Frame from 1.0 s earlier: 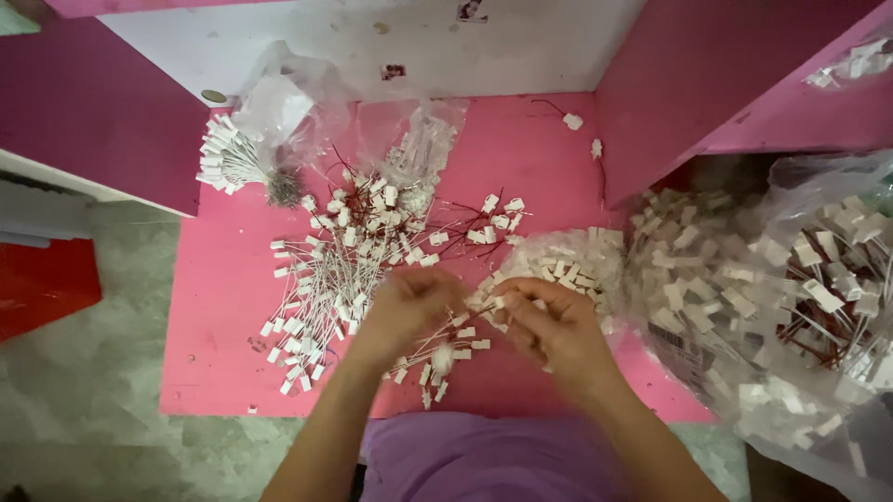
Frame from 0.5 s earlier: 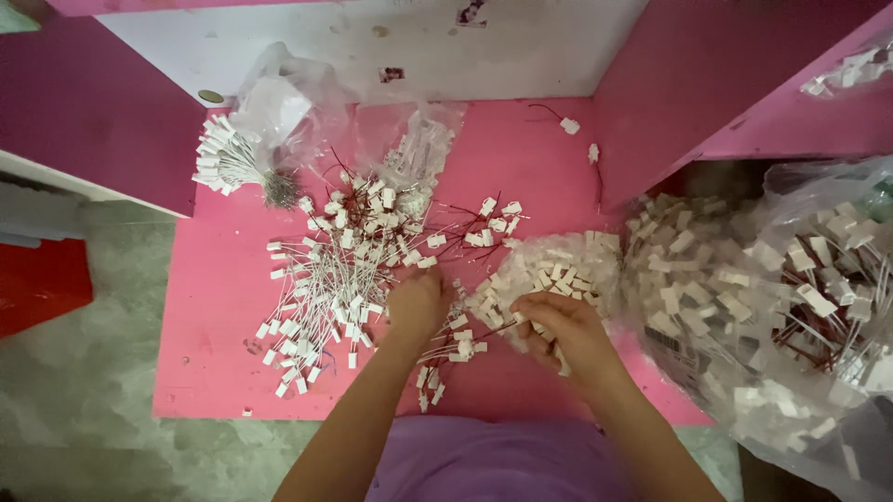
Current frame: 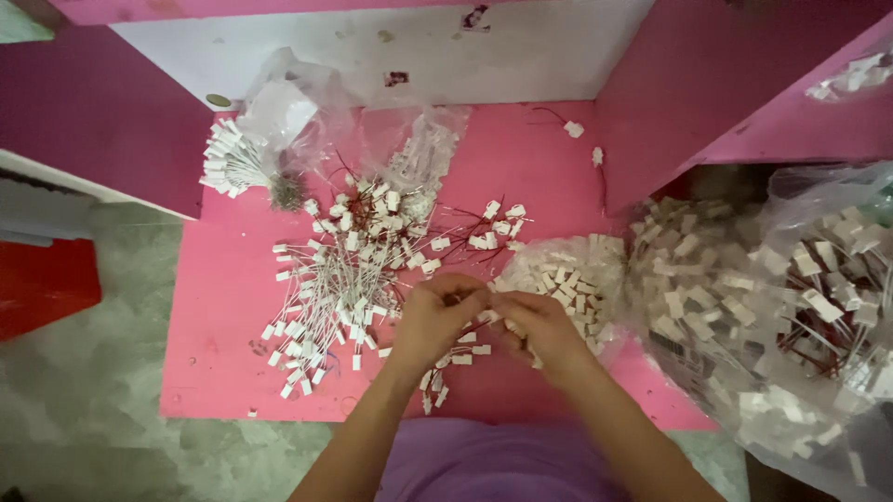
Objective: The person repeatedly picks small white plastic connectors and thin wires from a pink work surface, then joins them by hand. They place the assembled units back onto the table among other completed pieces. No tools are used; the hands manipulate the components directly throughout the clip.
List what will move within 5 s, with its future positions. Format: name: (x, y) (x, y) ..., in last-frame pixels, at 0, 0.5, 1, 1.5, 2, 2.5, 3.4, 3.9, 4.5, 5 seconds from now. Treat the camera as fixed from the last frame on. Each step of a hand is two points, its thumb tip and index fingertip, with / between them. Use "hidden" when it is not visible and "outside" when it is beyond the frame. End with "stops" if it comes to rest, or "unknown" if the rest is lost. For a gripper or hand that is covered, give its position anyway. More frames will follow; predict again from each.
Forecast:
white connector with red wires: (488, 315) (500, 300) (503, 307) (483, 334) (492, 333) (429, 364) (457, 362) (504, 315) stops
white connector with white wires: hidden hidden hidden hidden hidden (411, 339) (428, 302) (472, 285) (475, 304) (458, 343)
left hand: (481, 300)/(485, 295) (494, 315)/(493, 299) (490, 322)/(495, 307) (475, 347)/(477, 337) (370, 329)/(351, 342) (397, 328)/(407, 328) (428, 310)/(436, 313) (469, 307)/(466, 317) (488, 325)/(476, 331) (486, 313)/(486, 325)
right hand: (501, 304)/(489, 305) (518, 290)/(513, 301) (517, 295)/(524, 312) (490, 320)/(494, 332) (494, 313)/(493, 325) (421, 343)/(417, 357) (450, 339)/(440, 351) (508, 290)/(485, 286) stops

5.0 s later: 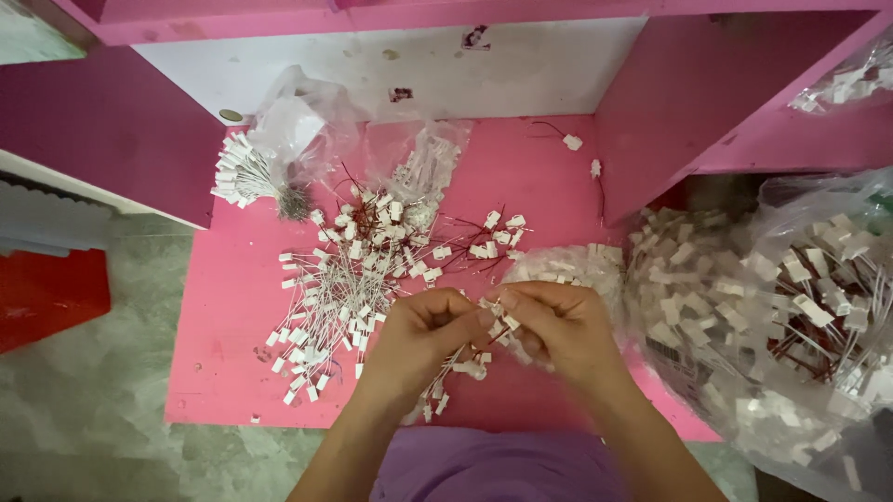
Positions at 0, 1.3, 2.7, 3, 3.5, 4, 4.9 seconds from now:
white connector with red wires: (509, 322) (508, 327) (490, 328) (493, 325) (505, 322) (488, 338) (498, 311)
white connector with white wires: (460, 349) (449, 361) (429, 378) (429, 392) (452, 343) (443, 365) hidden
left hand: (488, 319)/(488, 331) (475, 326)/(482, 330) (479, 334)/(476, 343) (479, 331)/(480, 340) (428, 302)/(429, 301) (453, 312)/(452, 310) (483, 322)/(484, 301)
right hand: (511, 296)/(494, 295) (514, 303)/(504, 313) (492, 311)/(485, 323) (497, 303)/(487, 318) (510, 303)/(498, 316) (484, 321)/(475, 326) (507, 295)/(502, 304)

